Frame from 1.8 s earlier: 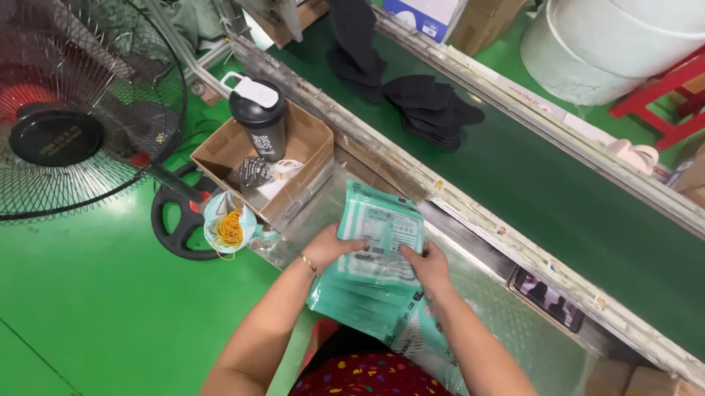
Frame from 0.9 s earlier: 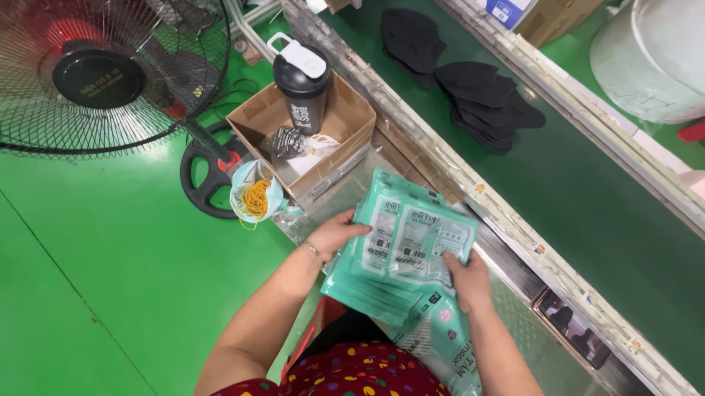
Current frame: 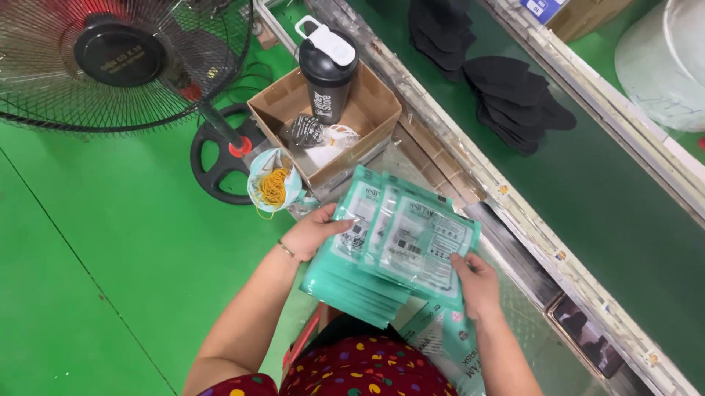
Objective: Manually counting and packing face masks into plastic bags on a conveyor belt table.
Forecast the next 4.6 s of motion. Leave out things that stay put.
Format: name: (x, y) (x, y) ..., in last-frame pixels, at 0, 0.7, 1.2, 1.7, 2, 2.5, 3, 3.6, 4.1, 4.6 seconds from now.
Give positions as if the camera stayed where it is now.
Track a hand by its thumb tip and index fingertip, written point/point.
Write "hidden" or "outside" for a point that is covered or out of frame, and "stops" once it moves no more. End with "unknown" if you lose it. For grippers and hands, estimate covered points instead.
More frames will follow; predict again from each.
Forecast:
stack of teal plastic bags: (405, 240) (436, 243) (448, 260) (386, 250) (396, 261) (411, 259) (439, 289) (438, 314) (398, 255) (402, 206)
left hand: (351, 224)/(357, 215) (374, 241)/(368, 225) (379, 240)/(375, 225) (356, 240)/(364, 222) (359, 248)/(370, 232) (373, 251)/(382, 228) (419, 261)/(436, 257) (409, 290)/(442, 264) (391, 210)/(405, 202) (379, 257)/(414, 223)
right hand: (454, 257)/(450, 260) (482, 278)/(484, 266) (516, 306)/(529, 282) (496, 299)/(509, 279) (440, 297)/(447, 269) (428, 295)/(464, 257) (455, 328)/(551, 315) (460, 340)/(470, 317) (449, 293)/(471, 252) (478, 342)/(495, 322)

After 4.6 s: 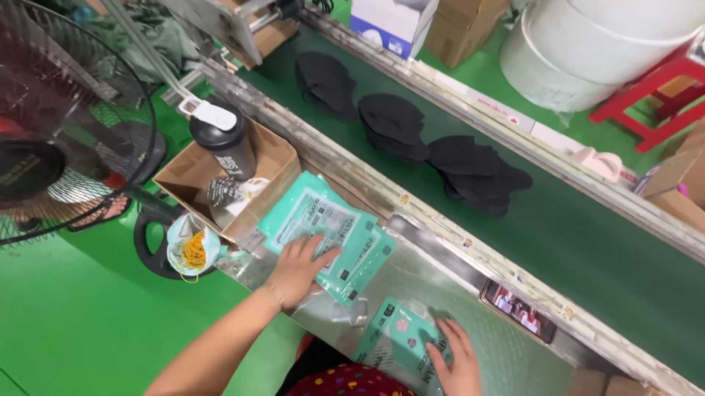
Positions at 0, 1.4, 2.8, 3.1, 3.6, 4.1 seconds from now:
stack of teal plastic bags: (325, 234) (333, 222) stops
stack of black masks: (477, 173) (464, 294) (435, 328) (445, 314) (432, 306) (432, 308)
teal plastic bag: hidden hidden hidden (343, 232) (369, 239) (388, 324)
left hand: (317, 289)/(341, 248) (436, 289)/(457, 272) (407, 313)/(427, 293) (356, 250)/(361, 234) (391, 274)/(389, 267) (404, 283)/(404, 267)
right hand: (430, 345)/(440, 321) (518, 287)/(521, 267) (430, 335)/(449, 302) (432, 332)/(435, 315) (420, 322)/(424, 307) (422, 325)/(426, 310)

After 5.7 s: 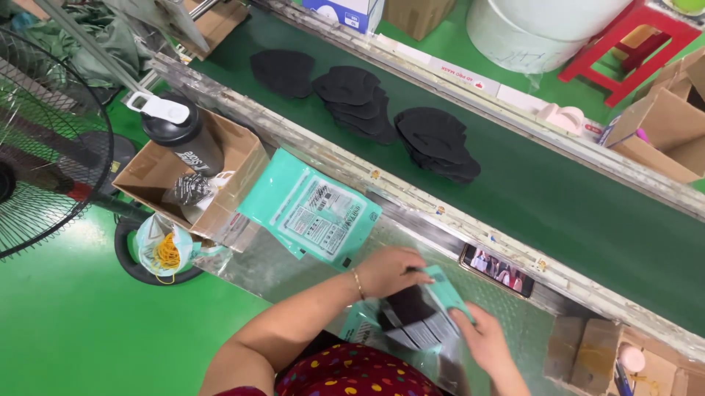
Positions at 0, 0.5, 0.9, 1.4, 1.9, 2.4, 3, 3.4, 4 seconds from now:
stack of black masks: (410, 308) (446, 309) (479, 310) (527, 311) stops
stack of black masks: (436, 143) (442, 145) (470, 270) (423, 263) (401, 231) (406, 232) (407, 236) (416, 266) (422, 281)
teal plastic bag: (419, 311) (455, 314) (488, 317) (535, 320) stops
left hand: (426, 275)/(420, 265) (441, 173)/(441, 137) (436, 249)/(464, 235) (405, 292)/(416, 239) (379, 228)/(393, 222) (383, 233)/(394, 228) (386, 232)/(397, 230) (385, 259)/(395, 235) (352, 236)/(353, 224)

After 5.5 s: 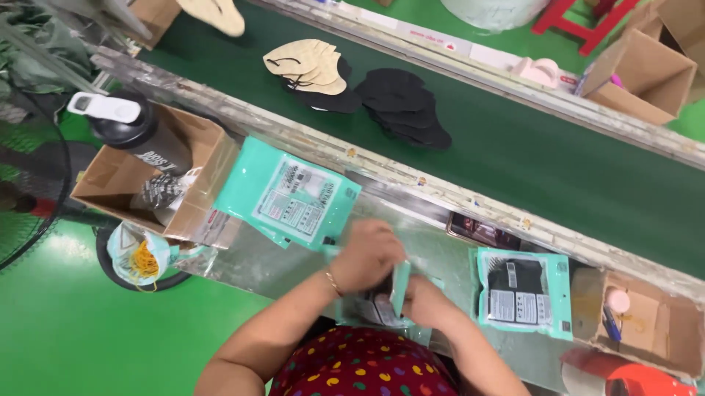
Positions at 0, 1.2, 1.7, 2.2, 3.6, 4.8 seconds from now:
stack of black masks: (380, 297) (525, 277) (522, 289) stops
stack of black masks: (403, 107) (406, 111) (455, 263) (385, 222) (410, 269) (423, 271)
stack of black and beige masks: (312, 74) (312, 74) (312, 74) (312, 74) (312, 74) (371, 101)
teal plastic bag: (372, 295) (534, 284) (530, 296) stops
left hand: (393, 246)/(391, 245) (417, 151)/(408, 112) (426, 268)/(450, 230) (369, 211)/(384, 210) (354, 138)/(355, 129) (348, 116)/(347, 88)
right hand: (394, 295)/(389, 287) (562, 297)/(566, 295) (445, 265)/(464, 234) (409, 275)/(446, 225) (411, 279)/(413, 267) (424, 283)/(426, 272)

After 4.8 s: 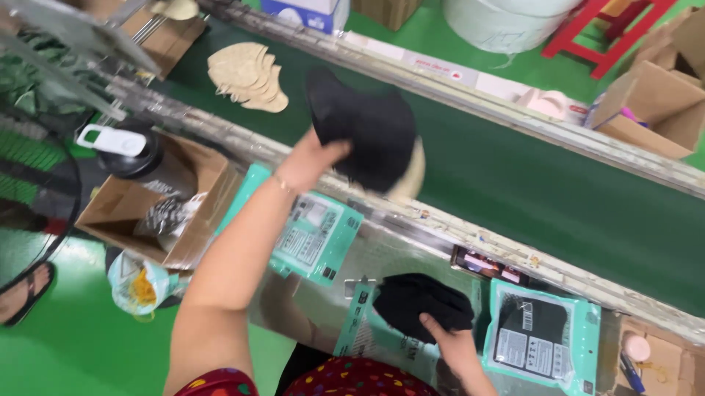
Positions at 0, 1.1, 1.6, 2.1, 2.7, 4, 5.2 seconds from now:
stack of black masks: (423, 306) (466, 332) (413, 348) (431, 340) (415, 336) (422, 311) (405, 317)
stack of black and beige masks: (369, 134) (377, 259) (375, 252) (375, 254) (375, 244) stops
left hand: (346, 147)/(346, 119) (368, 284)/(362, 241) (402, 342)/(408, 306) (357, 262)/(344, 257) (380, 347)/(392, 295) (341, 252)/(333, 252) (380, 361)/(385, 278)
right hand: (425, 316)/(428, 304) (466, 342)/(472, 324) (420, 359)/(417, 337) (432, 350)/(436, 330) (404, 369)/(447, 325) (408, 329)/(413, 325) (395, 338)/(415, 302)

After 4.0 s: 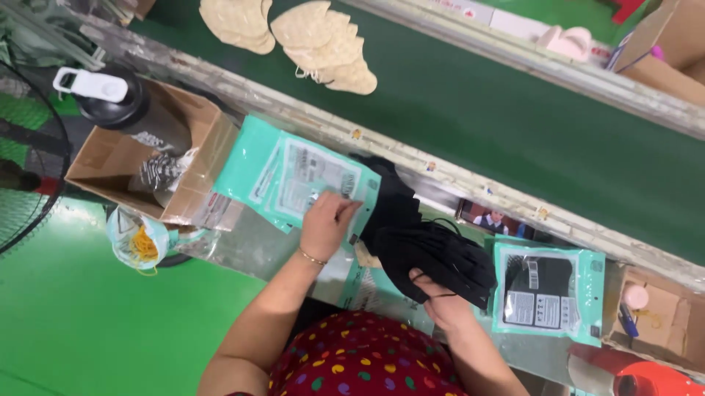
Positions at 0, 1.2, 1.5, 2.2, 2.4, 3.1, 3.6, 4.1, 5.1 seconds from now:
stack of black masks: (435, 262) (419, 267) (413, 285) (429, 281) (418, 252) (399, 279) (426, 292) (438, 284) (567, 347)
teal plastic bag: (548, 293) (548, 293) (548, 293) (548, 293) (548, 293) (548, 293) (548, 293) (548, 293) (595, 282)
teal plastic bag: (322, 185) (322, 186) (322, 186) (301, 181) (360, 194) (387, 278) (429, 295) (444, 290) (590, 356)
left hand: (353, 203)/(345, 204) (394, 308)/(398, 229) (392, 294)/(409, 251) (314, 184)/(311, 179) (373, 228)/(375, 223) (420, 244)/(418, 245) (440, 278)/(438, 270) (452, 273)/(456, 253) (531, 346)/(565, 295)
right hand: (421, 279)/(426, 275) (408, 287)/(429, 252) (403, 291)/(415, 260) (429, 280)/(430, 260) (404, 272)/(412, 248) (420, 287)/(418, 280) (438, 279)/(442, 264) (471, 294)/(473, 293) (569, 376)/(596, 372)

